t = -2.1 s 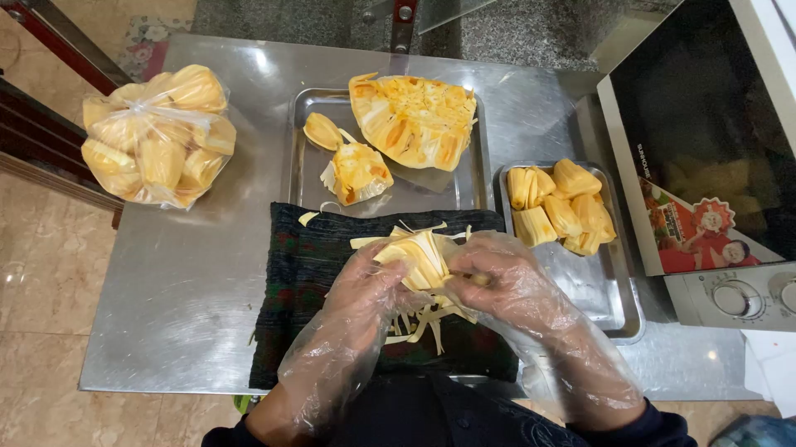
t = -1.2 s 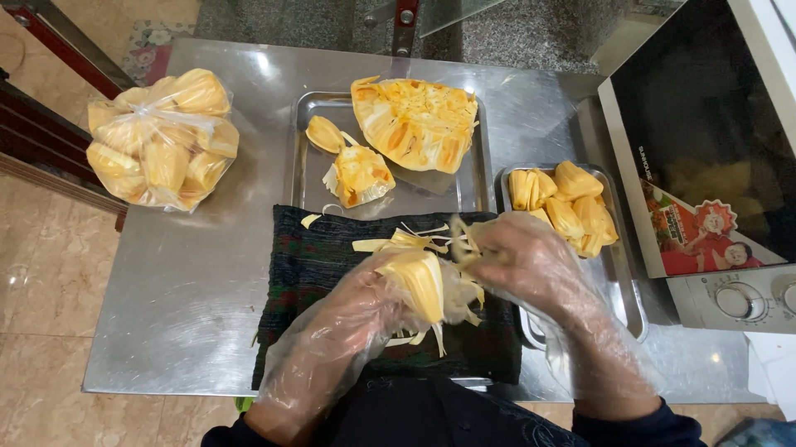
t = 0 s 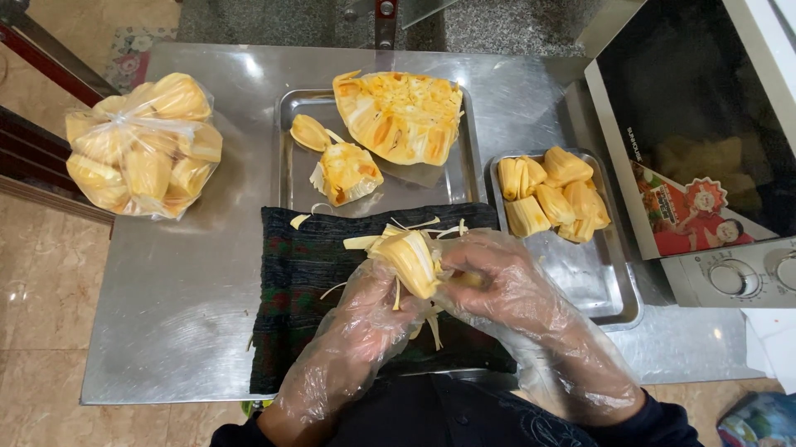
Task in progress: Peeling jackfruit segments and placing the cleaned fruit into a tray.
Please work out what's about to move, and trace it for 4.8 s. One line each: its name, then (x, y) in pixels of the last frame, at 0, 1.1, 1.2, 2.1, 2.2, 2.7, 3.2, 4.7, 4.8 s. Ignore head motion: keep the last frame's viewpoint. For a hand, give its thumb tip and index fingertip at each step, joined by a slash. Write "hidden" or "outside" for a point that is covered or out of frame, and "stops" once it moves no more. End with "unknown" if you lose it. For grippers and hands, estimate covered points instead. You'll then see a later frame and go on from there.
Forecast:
yellow jackfruit pod: (410, 261) (410, 269) (408, 270) (386, 292) (381, 290) (410, 257) (395, 259) (353, 250) (353, 249)
left hand: (393, 255)/(413, 246) (396, 265)/(414, 254) (393, 263)/(410, 257) (387, 293)/(395, 261) (385, 292)/(386, 256) (432, 269)/(403, 239) (400, 275)/(390, 241) (360, 248)/(339, 220) (360, 248)/(340, 221)
right hand: (440, 287)/(440, 266) (478, 239)/(509, 250) (465, 263)/(467, 257) (477, 238)/(472, 231) (483, 235)/(478, 229) (450, 265)/(447, 259) (465, 280)/(439, 273) (448, 276)/(433, 242) (464, 286)/(438, 213)

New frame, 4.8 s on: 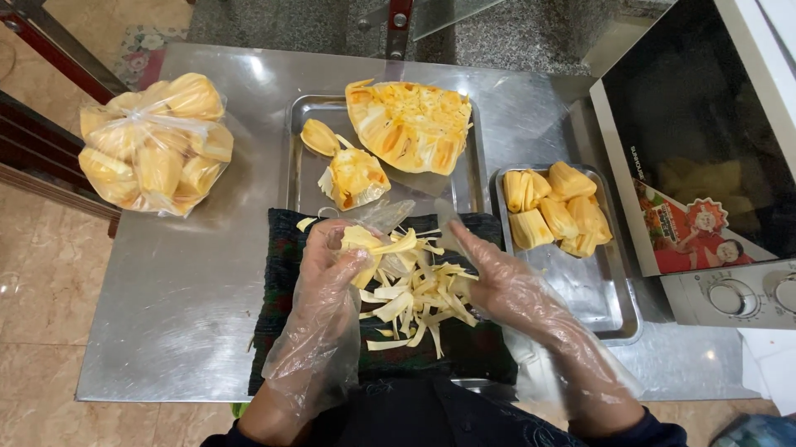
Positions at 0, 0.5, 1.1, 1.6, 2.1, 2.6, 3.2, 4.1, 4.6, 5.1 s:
yellow jackfruit pod: (362, 253) (397, 267) (388, 267) (385, 269) (383, 268) (396, 250) (419, 250) stops
left hand: (370, 252)/(350, 225) (402, 264)/(391, 236) (381, 244)/(380, 237) (381, 244)/(378, 239) (377, 245)/(378, 240) (370, 231)/(388, 226) (401, 246)/(411, 219) (399, 252)/(399, 223) (412, 269)/(390, 218) (400, 258)/(386, 222)
right hand: (471, 295)/(447, 221) (441, 281)/(441, 254) (550, 189)/(555, 173) (559, 194)/(562, 201) (564, 186)/(575, 185) (490, 237)/(471, 209) (438, 257)/(442, 222) (436, 254)/(437, 199) (471, 242)/(447, 198) (436, 253)/(440, 227)

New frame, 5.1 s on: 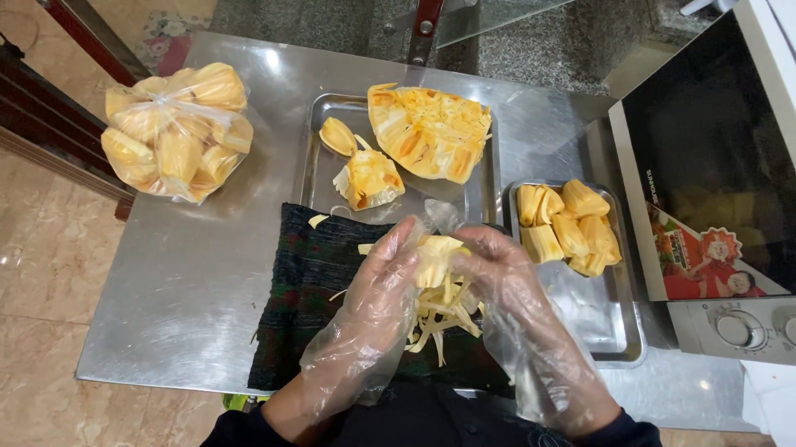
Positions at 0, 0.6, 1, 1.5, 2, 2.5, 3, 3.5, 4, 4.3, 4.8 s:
yellow jackfruit pod: (434, 261) (439, 274) (426, 264) (432, 263) (442, 270) (409, 261) (382, 249) (365, 244) (378, 249) (412, 259) (422, 265)
left hand: (415, 261)/(403, 224) (403, 253)/(411, 236) (400, 236)/(431, 230) (420, 271)/(418, 232) (431, 290)/(424, 239) (385, 242)/(418, 233) (355, 234)/(377, 218) (336, 227)/(358, 212) (353, 230)/(380, 212) (381, 242)/(407, 231) (398, 242)/(421, 235)
right hand: (451, 259)/(457, 234) (470, 258)/(462, 238) (444, 253)/(461, 206) (459, 276)/(458, 272) (457, 279)/(459, 259) (478, 271)/(477, 255) (520, 251)/(516, 239) (457, 278)/(445, 267) (477, 276)/(475, 269) (437, 284)/(450, 278) (436, 290)/(447, 278)

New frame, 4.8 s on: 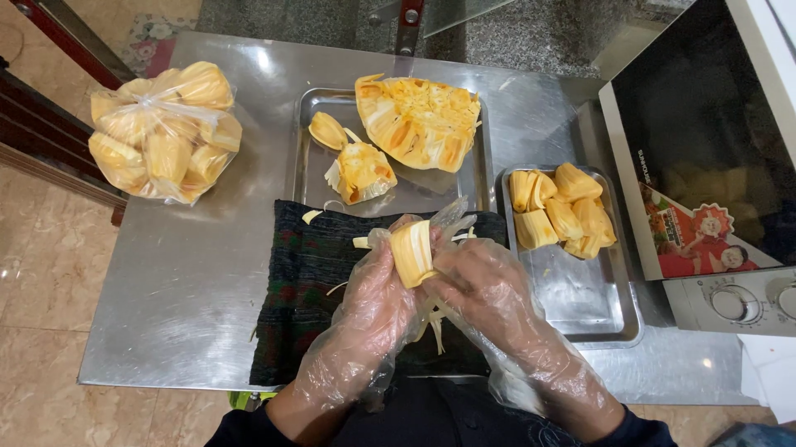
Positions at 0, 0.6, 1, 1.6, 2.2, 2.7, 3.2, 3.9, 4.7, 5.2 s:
yellow jackfruit pod: (413, 253) (415, 252) (414, 260) (409, 255) (418, 255) (419, 257) (421, 258) (422, 259) (406, 277) (356, 247)
left hand: (388, 232)/(411, 224) (392, 238)/(414, 223) (395, 239)/(418, 226) (378, 234)/(412, 229) (396, 234)/(421, 222) (397, 232)/(421, 220) (399, 239)/(418, 226) (407, 240)/(423, 230) (397, 248)/(414, 259) (335, 223)/(370, 220)
right hand: (430, 278)/(440, 265) (439, 279)/(444, 271) (466, 263)/(469, 268) (499, 255)/(508, 246) (434, 279)/(435, 261) (435, 276)/(440, 275) (444, 281)/(449, 278) (447, 282)/(447, 279) (493, 249)/(499, 257) (494, 260)/(480, 258)

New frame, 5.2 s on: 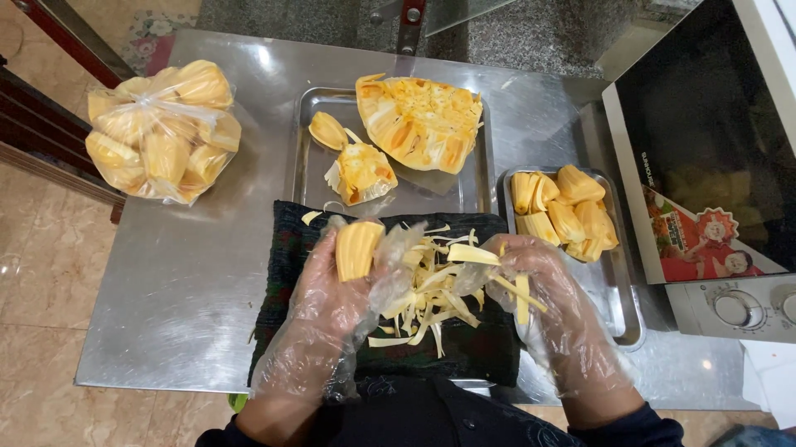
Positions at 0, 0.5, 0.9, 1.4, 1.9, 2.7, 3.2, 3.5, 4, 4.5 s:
yellow jackfruit pod: (357, 248) (365, 239) (402, 258) (377, 249) (335, 229) (459, 253) (622, 240) (646, 215) (633, 210) (620, 205)
left hand: (336, 224)/(371, 221) (342, 228)/(371, 214) (379, 243)/(399, 233) (353, 221)/(383, 206) (303, 227)/(329, 199) (398, 255)/(440, 225) (346, 226)/(372, 182) (333, 249)/(305, 183) (307, 235)/(275, 195) (389, 318)/(383, 312)
right hand: (496, 263)/(482, 261) (441, 294)/(465, 280) (437, 303)/(454, 294) (499, 315)/(522, 239) (486, 322)/(485, 230) (438, 281)/(434, 258) (615, 265)/(601, 242) (620, 234)/(633, 241) (616, 214)/(628, 209) (532, 244)/(533, 220)

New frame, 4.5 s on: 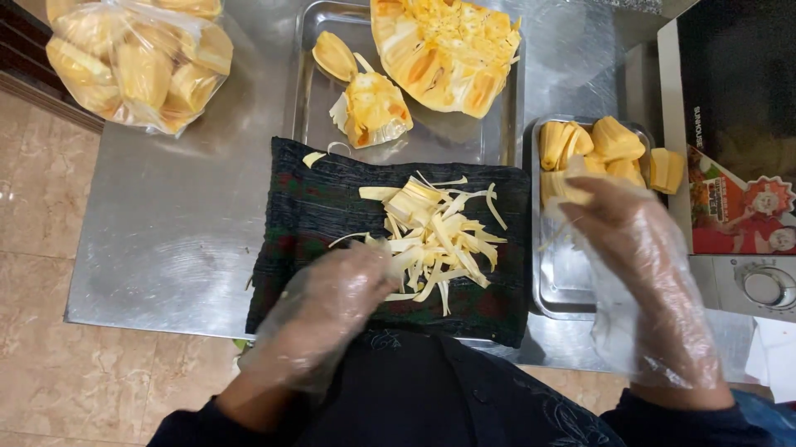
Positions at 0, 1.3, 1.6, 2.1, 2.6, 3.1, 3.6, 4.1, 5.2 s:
bunch of pale jackfruit fibres: hidden (426, 241) (425, 240) (418, 245) (433, 253) (443, 248) (447, 243) (452, 248) (457, 247)
left hand: (395, 278)/(389, 271) (418, 258)/(414, 249) (430, 261)/(422, 250) (415, 266)/(414, 251) (440, 270)/(430, 268) (438, 274)/(433, 258) (417, 259)/(416, 244) (443, 270)/(435, 254) (449, 270)/(440, 255)
right hand: (563, 209)/(568, 181) (442, 261)/(433, 255) (445, 274)/(438, 257) (481, 252)/(480, 249) (452, 280)/(443, 252) (446, 267)/(453, 273) (468, 261)/(471, 256) (449, 278)/(458, 277) (451, 277)/(465, 277)

